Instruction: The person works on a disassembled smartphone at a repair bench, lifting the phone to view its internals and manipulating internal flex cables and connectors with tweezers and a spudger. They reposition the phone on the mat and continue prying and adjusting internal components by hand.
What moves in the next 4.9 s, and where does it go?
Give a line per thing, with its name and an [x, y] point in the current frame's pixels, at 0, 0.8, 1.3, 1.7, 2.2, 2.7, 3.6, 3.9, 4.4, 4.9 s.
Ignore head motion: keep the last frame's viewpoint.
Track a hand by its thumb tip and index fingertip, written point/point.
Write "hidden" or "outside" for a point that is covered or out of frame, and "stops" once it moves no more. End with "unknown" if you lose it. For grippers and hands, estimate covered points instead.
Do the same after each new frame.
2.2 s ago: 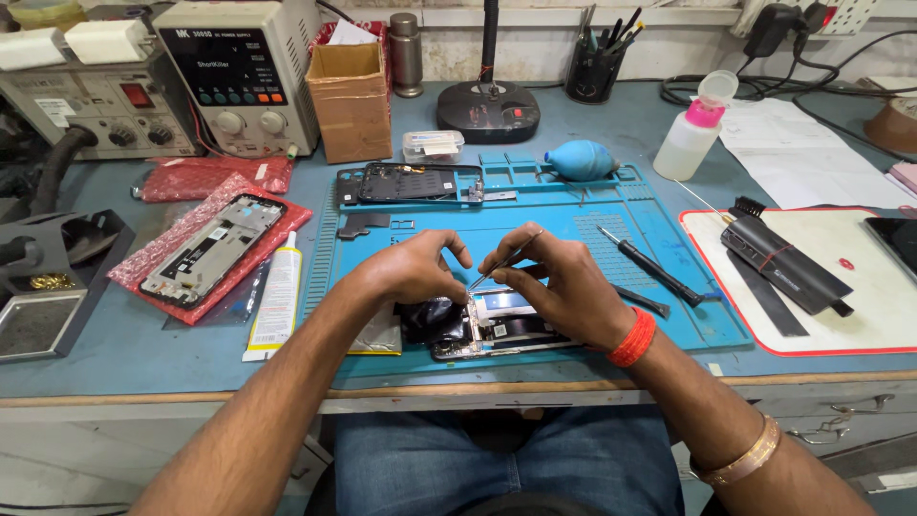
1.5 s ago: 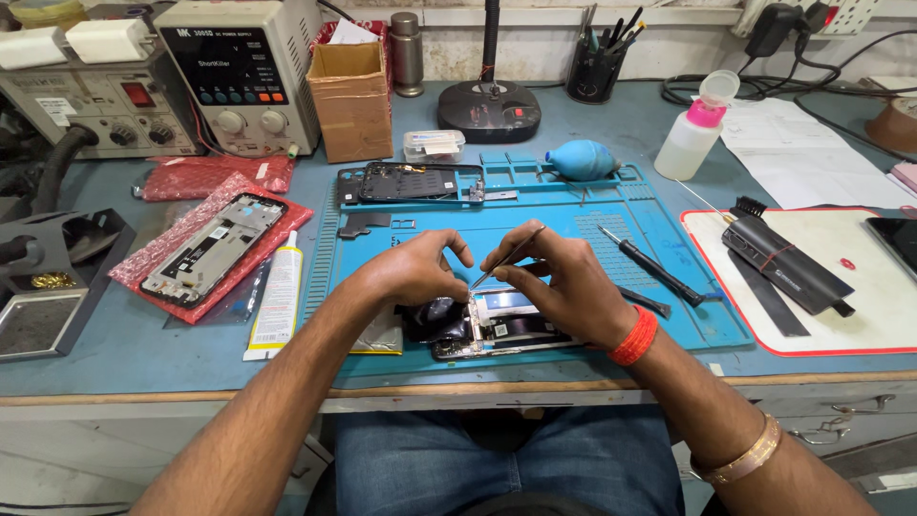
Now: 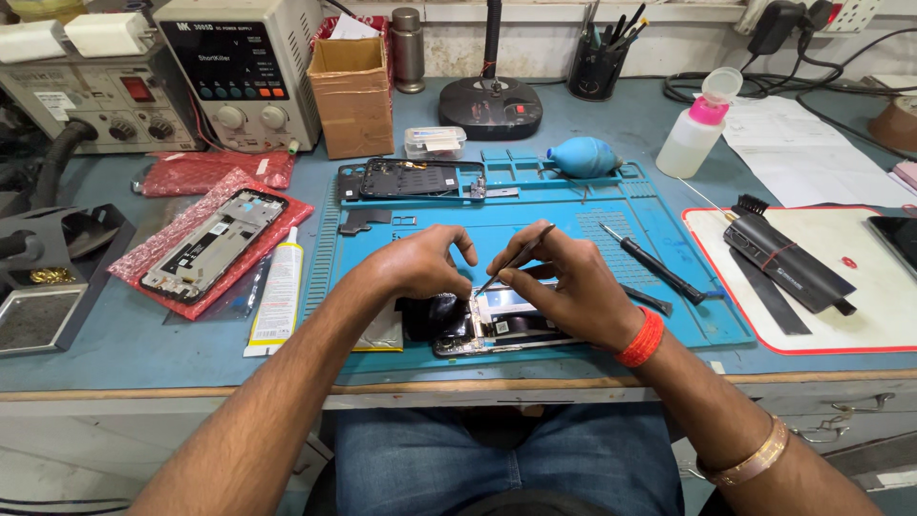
metal tweezers: [514, 259] [510, 260] [514, 257] [521, 249] [540, 235] [525, 243] stops
left hand: [466, 299]/[465, 263] [465, 301]/[465, 266] [465, 300]/[465, 266] [465, 299]/[468, 268] [463, 301]/[465, 262] [465, 291]/[464, 258] [465, 286]/[470, 282] stops
right hand: [508, 276]/[512, 257] [500, 276]/[504, 257] [504, 274]/[511, 252] [512, 269]/[519, 242] [527, 252]/[537, 228] [516, 260]/[523, 236] stops

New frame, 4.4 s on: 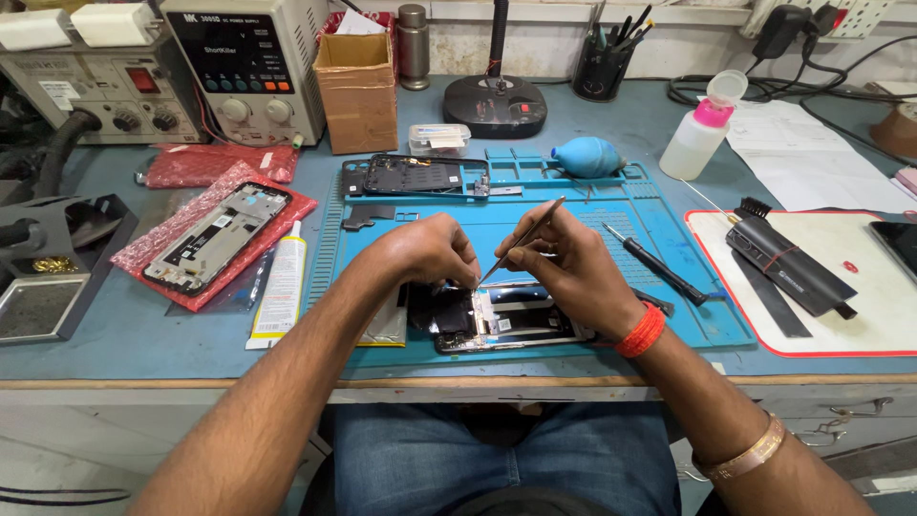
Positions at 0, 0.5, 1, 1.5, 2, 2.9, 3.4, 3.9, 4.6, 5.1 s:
metal tweezers: [521, 241] [526, 240] [524, 241] [525, 239] [540, 238] [555, 239] [573, 235] [590, 231] [602, 228] [607, 227]
left hand: [469, 289]/[466, 282] [470, 289]/[467, 280] [470, 288]/[467, 278] [470, 288]/[469, 276] [469, 290]/[488, 280] [468, 290]/[487, 281] [464, 279]/[503, 277] [466, 278]/[503, 278] [457, 286]/[524, 279] [478, 277]/[518, 281]
right hand: [512, 256]/[519, 234] [516, 255]/[523, 234] [514, 257]/[523, 237] [513, 254]/[522, 233] [529, 251]/[536, 235] [547, 252]/[555, 235] [565, 245]/[569, 231] [585, 241]/[587, 226] [599, 234]/[600, 226] [603, 232]/[605, 222]

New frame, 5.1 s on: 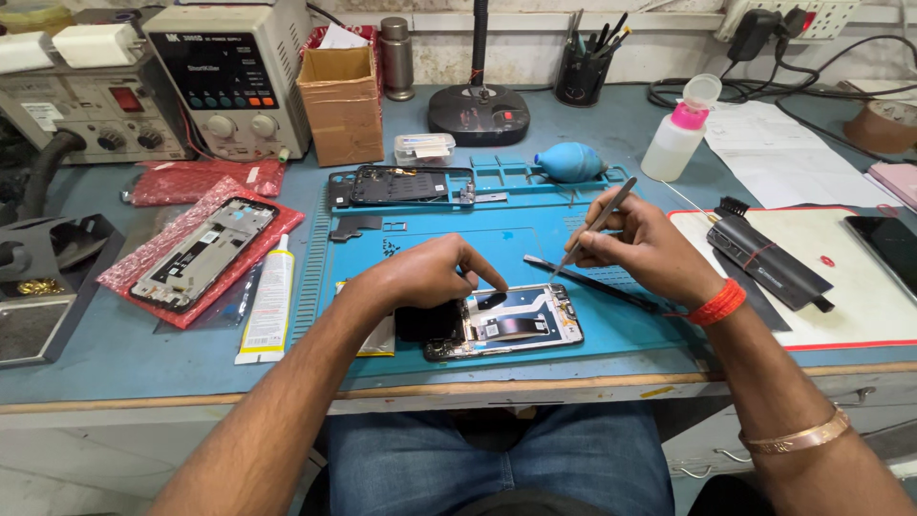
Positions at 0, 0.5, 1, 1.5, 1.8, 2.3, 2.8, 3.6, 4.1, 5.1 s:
metal tweezers: [592, 229] [592, 233] [585, 271] [590, 295] [588, 291] [549, 249] [541, 253] [492, 260] [472, 259] [465, 260]
left hand: [467, 283]/[507, 285] [543, 287]/[536, 275] [554, 285]/[531, 273] [549, 285]/[538, 273] [520, 276]/[518, 266] [462, 367]/[467, 299] [460, 360]/[458, 300] [464, 361]/[455, 310] [467, 360]/[444, 309] [464, 359]/[451, 305]
right hand: [589, 235]/[590, 224] [584, 251]/[578, 262] [583, 291]/[568, 284] [588, 309]/[560, 286] [574, 301]/[556, 282] [551, 283]/[549, 272] [549, 282]/[545, 270] [505, 284]/[503, 268] [481, 283]/[476, 275] [467, 285]/[471, 269]

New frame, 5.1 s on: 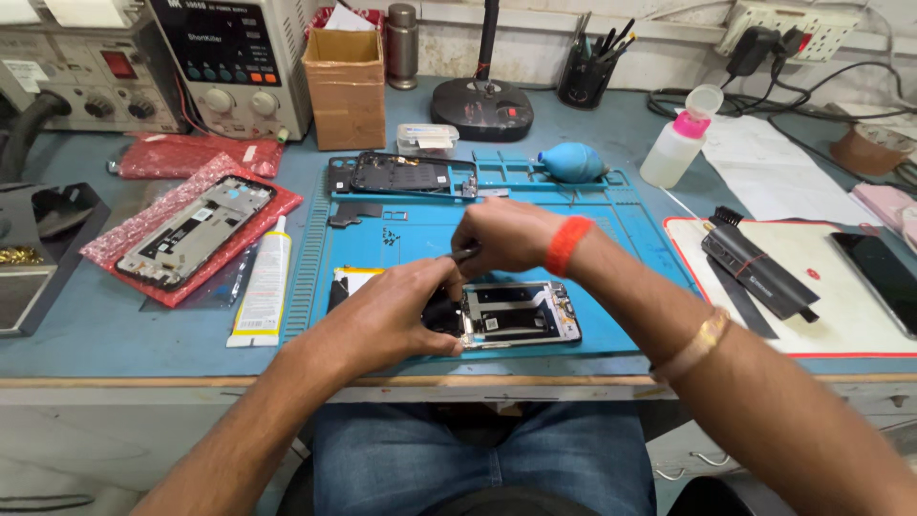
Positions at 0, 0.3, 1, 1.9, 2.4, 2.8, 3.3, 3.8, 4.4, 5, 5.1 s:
opened smartphone with exposed internals: [496, 315] [494, 315] [497, 304] [495, 304] [493, 300] [493, 290] [483, 281] [471, 275] stops
metal tweezers: [464, 254] [546, 248] [594, 276] [612, 267] [613, 271] stops
left hand: [459, 353]/[449, 298] [458, 349]/[460, 290] [449, 299]/[454, 280] [458, 349]/[465, 273] [448, 332]/[455, 267] [435, 306]/[442, 244] [327, 225]/[326, 203] [410, 265]/[413, 248] [479, 339]/[463, 287] [466, 312]/[459, 281] [468, 301]/[455, 279]
right hand: [463, 279]/[468, 264] [532, 261]/[539, 257] [580, 288]/[574, 275] [610, 280]/[609, 263] [565, 332]/[549, 273] [550, 344]/[536, 274] [494, 352]/[512, 280] [474, 340]/[485, 280] [569, 222]/[579, 202] [567, 191]/[563, 183] [557, 190]/[557, 190]

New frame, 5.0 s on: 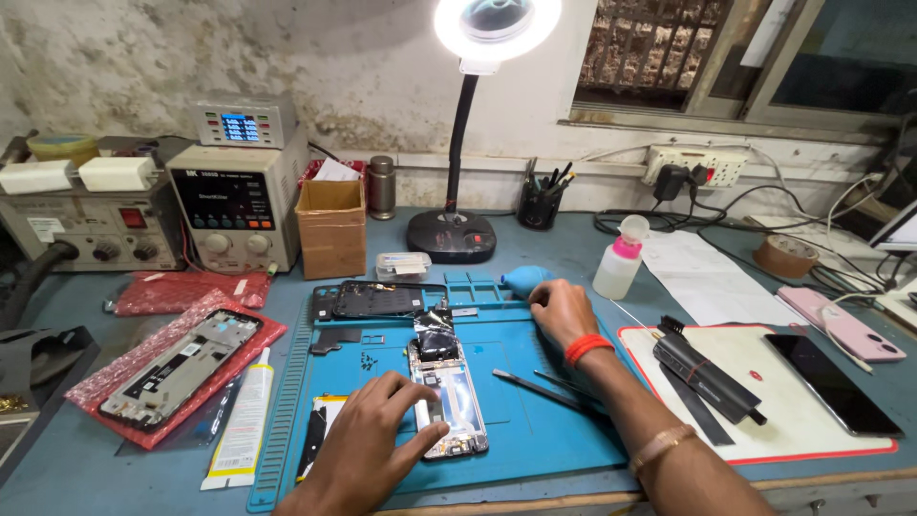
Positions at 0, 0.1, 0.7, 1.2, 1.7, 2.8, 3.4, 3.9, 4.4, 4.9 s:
orange flex cable: hidden hidden [455, 389] [443, 386] [472, 394] [481, 408] [481, 401] [487, 398] stops
left hand: [444, 432]/[436, 399] [444, 420]/[432, 397] [446, 350]/[452, 348] [424, 337]/[438, 343] [455, 370]/[452, 340] [473, 402]/[473, 392] [473, 397]/[473, 386] [484, 400]/[487, 392] [486, 406]/[487, 395] [477, 412]/[476, 406]
right hand: [534, 303]/[530, 295] [524, 303]/[525, 302] [473, 422]/[468, 427] [477, 432]/[473, 403] [486, 421]/[484, 414] [517, 443]/[489, 423] [515, 430]/[492, 415] [501, 434]/[494, 417] stops

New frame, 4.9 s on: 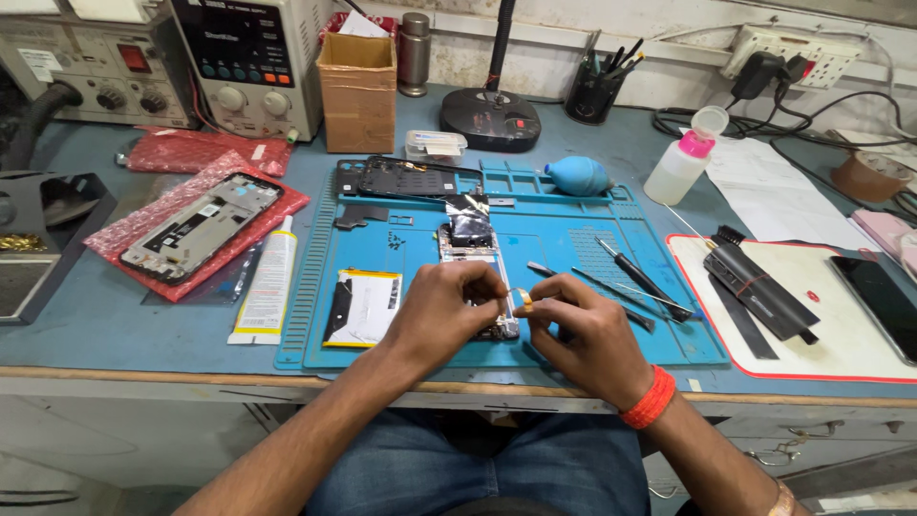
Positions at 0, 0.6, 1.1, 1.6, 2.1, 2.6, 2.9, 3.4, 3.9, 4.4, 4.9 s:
left hand: [504, 304]/[503, 299] [493, 298]/[495, 291] [493, 303]/[496, 295] [501, 305]/[502, 301] [500, 306]/[501, 301] [498, 305]/[503, 301] [505, 302]/[503, 297] [505, 293]/[503, 288] [506, 282]/[503, 278] [505, 280]/[501, 274] [513, 277]/[500, 267]
right hand: [531, 330]/[521, 311] [529, 327]/[512, 309] [536, 326]/[515, 309] [540, 330]/[511, 312] [536, 330]/[508, 317] [537, 329]/[507, 318] [537, 330]/[507, 317] [530, 324]/[514, 324] [542, 331]/[515, 322] [541, 330]/[516, 325] [564, 310]/[546, 294]

